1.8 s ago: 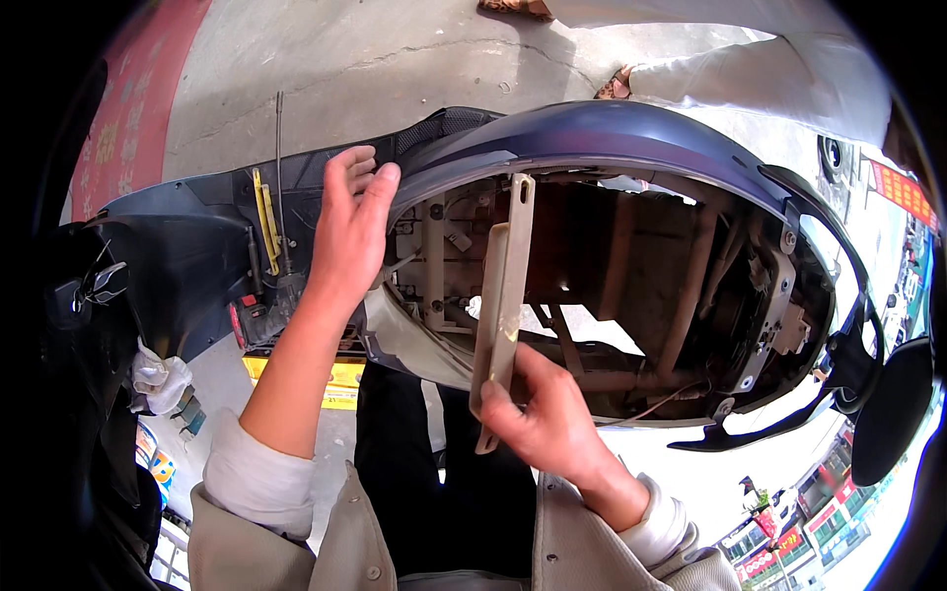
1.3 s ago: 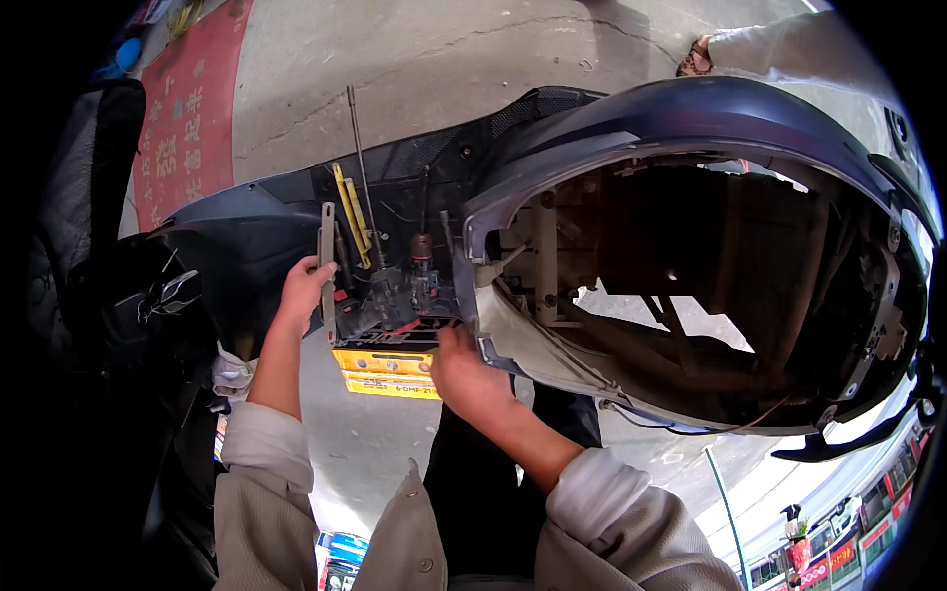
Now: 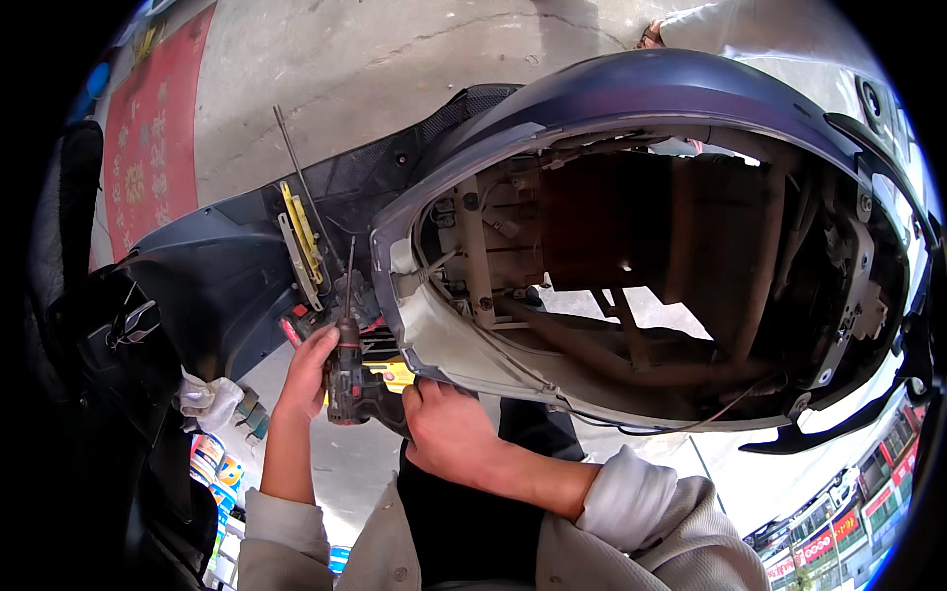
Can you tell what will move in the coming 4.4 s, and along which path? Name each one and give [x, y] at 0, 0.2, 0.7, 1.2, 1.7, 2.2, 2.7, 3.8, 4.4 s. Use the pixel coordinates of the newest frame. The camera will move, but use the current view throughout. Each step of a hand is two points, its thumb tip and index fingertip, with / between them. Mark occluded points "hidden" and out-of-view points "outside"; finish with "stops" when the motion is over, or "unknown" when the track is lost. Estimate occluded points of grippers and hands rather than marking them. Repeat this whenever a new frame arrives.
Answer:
black and red cordless drill with long bit: [349, 384] [300, 449] [739, 441] [700, 272] [739, 279] [524, 250] [489, 231] [491, 222] [494, 232]
left hand: [333, 332]/[347, 331] [267, 391]/[290, 381] [593, 387]/[578, 383] [552, 227]/[542, 219] [553, 214]/[536, 207] [516, 235]/[539, 221] [456, 285]/[484, 263] [473, 290]/[477, 265] [445, 291]/[472, 267]
right hand: [420, 436]/[417, 401] [408, 483]/[382, 424] [707, 504]/[712, 432] [685, 314]/[672, 323] [716, 364]/[709, 332] [555, 320]/[553, 289] [505, 285]/[522, 267] [491, 283]/[505, 277] [490, 294]/[508, 282]

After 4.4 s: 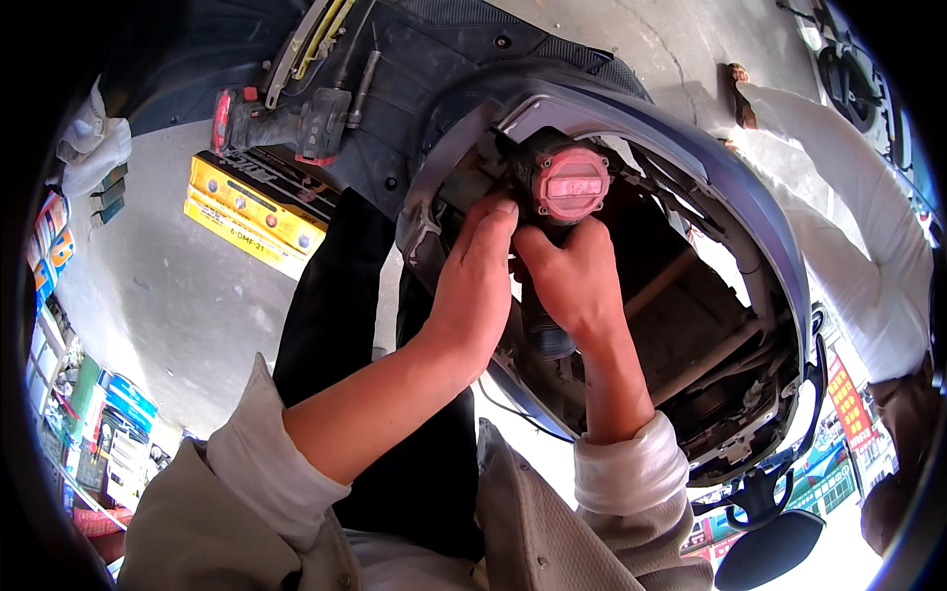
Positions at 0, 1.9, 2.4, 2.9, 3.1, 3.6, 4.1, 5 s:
black and red cordless drill with long bit: [561, 180] [554, 193] [548, 192] [548, 183] [546, 173] [540, 171] [679, 298] [591, 467]
left hand: [507, 199]/[522, 192] [492, 167]/[537, 172] [488, 169]/[534, 172] [489, 163]/[532, 164] [487, 153]/[532, 158] [482, 159]/[532, 169] [551, 227]/[546, 231] [459, 120]/[454, 110]
right hand: [523, 230]/[528, 228] [519, 230]/[518, 224] [514, 228]/[519, 221] [513, 212]/[515, 205] [512, 208]/[515, 211] [512, 228]/[510, 239] [618, 353]/[628, 307] [589, 459]/[589, 420]

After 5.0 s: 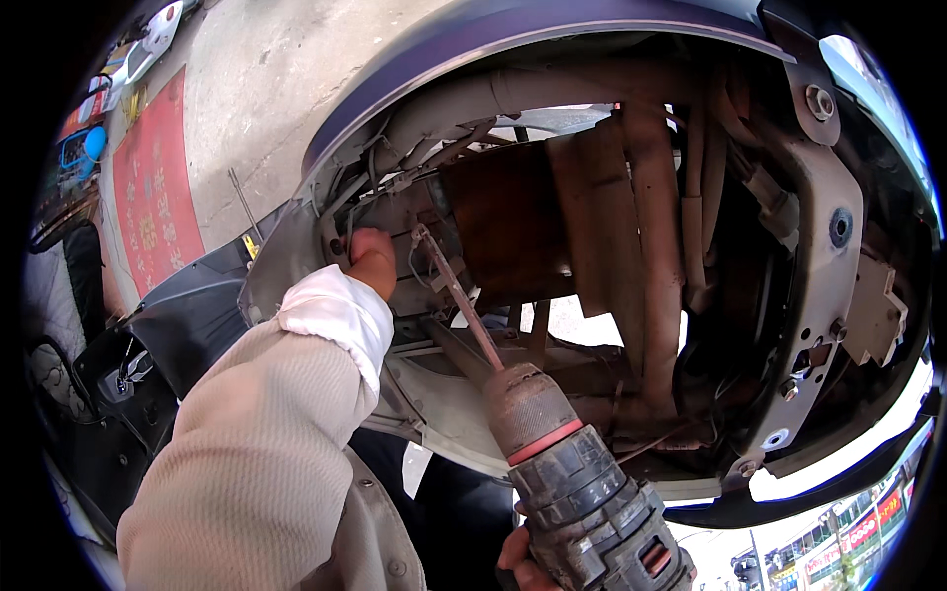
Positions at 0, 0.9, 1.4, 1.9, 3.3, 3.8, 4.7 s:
black and red cordless drill with long bit: [584, 502] [594, 537] [592, 535] [593, 537] [367, 447] [343, 314] [359, 316]
left hand: [381, 253]/[378, 248] [350, 241]/[349, 239] [354, 242]/[353, 240] [357, 237]/[354, 238] [372, 362]/[385, 335] [285, 338]/[283, 322] [306, 344]/[291, 330]
right hand: [551, 498]/[574, 439] [543, 483]/[557, 436] [545, 479]/[559, 434] [540, 488]/[555, 444] [384, 506]/[397, 455] [355, 344]/[379, 327] [375, 349]/[395, 321]

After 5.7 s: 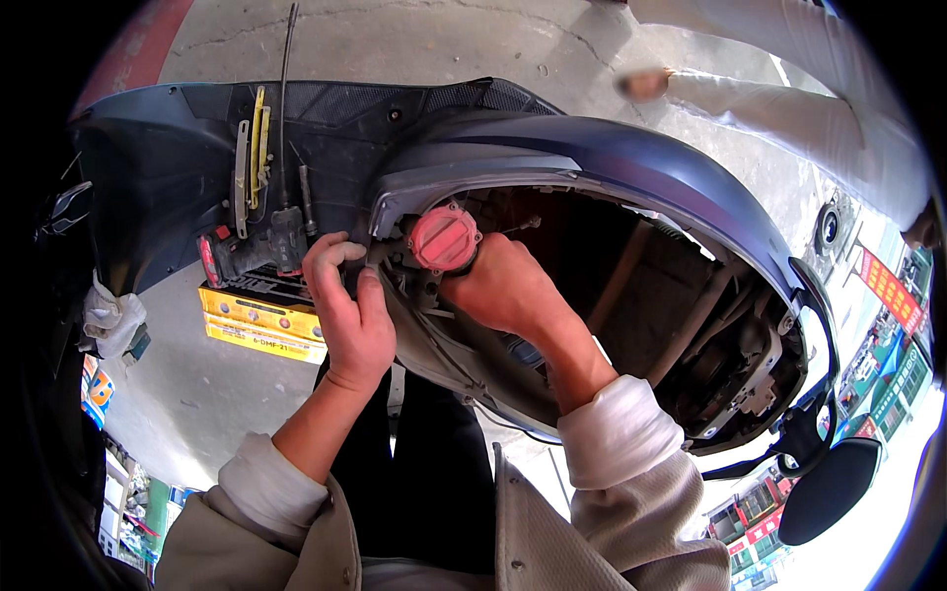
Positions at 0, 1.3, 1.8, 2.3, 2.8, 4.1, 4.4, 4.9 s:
black and red cordless drill with long bit: [442, 239] [541, 483] [498, 487] [498, 491] [500, 494] [512, 493] [544, 488] [535, 425]
left hand: [366, 273]/[357, 245] [369, 175]/[365, 166] [386, 168]/[379, 164] [381, 162]/[376, 159] [385, 169]/[382, 165] [378, 177]/[374, 174] [407, 197]/[398, 190] [488, 334]/[479, 315]
right hand: [452, 281]/[471, 279] [506, 508]/[510, 503] [464, 507]/[467, 502] [462, 505]/[465, 500] [462, 505]/[466, 499] [471, 508]/[477, 503] [501, 506]/[503, 495] [548, 486]/[564, 440]

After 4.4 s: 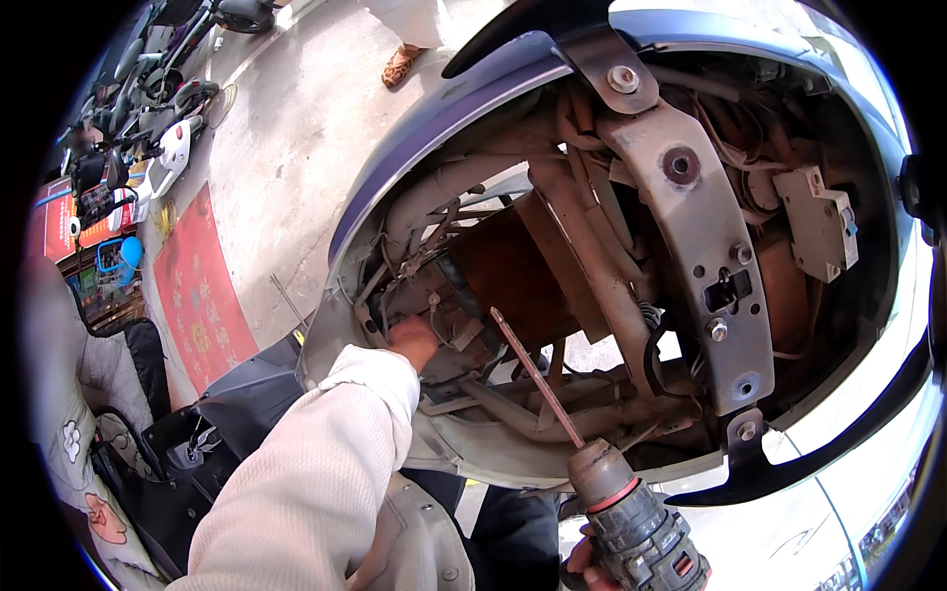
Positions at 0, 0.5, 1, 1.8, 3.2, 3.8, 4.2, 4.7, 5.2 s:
black and red cordless drill with long bit: [642, 535] [393, 477] [397, 383] [396, 371] [402, 386] [390, 384] [386, 383] [381, 378] [388, 385]
left hand: [427, 332]/[422, 331] [428, 414]/[430, 402] [342, 369]/[359, 366] [342, 371]/[361, 366] [343, 372]/[362, 367] [341, 372]/[361, 367] [350, 370]/[365, 366] [317, 359]/[351, 359] [331, 355]/[356, 358]
right hand: [580, 567]/[577, 555] [418, 532]/[428, 488] [410, 405]/[431, 386] [406, 399]/[428, 381] [415, 404]/[437, 385] [413, 394]/[427, 382] [405, 394]/[419, 383] [395, 391]/[413, 383] [394, 400]/[418, 391]

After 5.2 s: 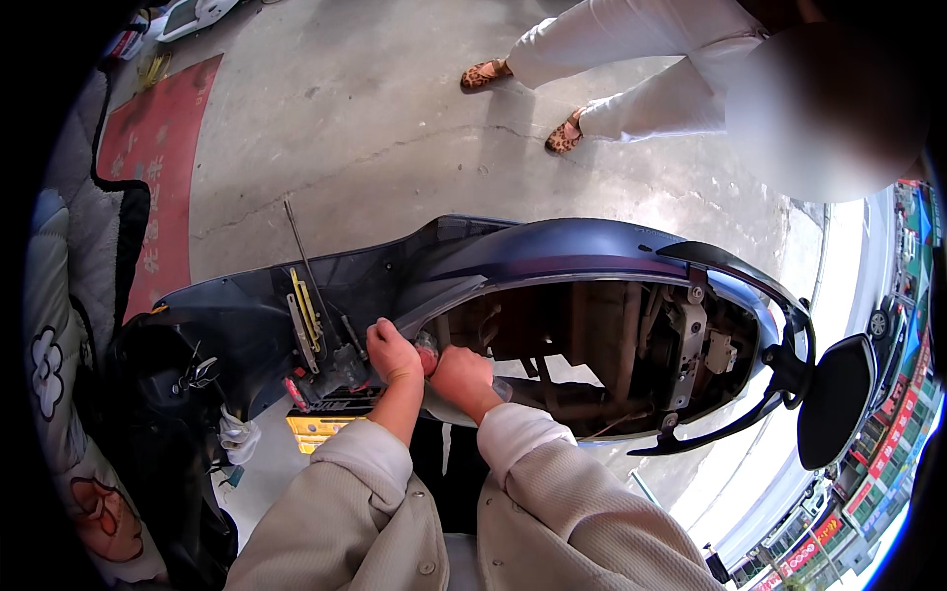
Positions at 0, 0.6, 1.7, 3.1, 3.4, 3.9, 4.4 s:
left hand: [380, 316]/[388, 324] [378, 317]/[384, 322] [379, 314]/[383, 318] [364, 391]/[366, 391] [373, 365]/[375, 366] [417, 357]/[395, 334] [416, 357]/[395, 332]
right hand: [434, 371]/[448, 367] [436, 372]/[442, 368] [433, 371]/[439, 367] [450, 367]/[461, 360] [451, 367]/[459, 358] [474, 358]/[475, 347] [464, 366]/[470, 354]

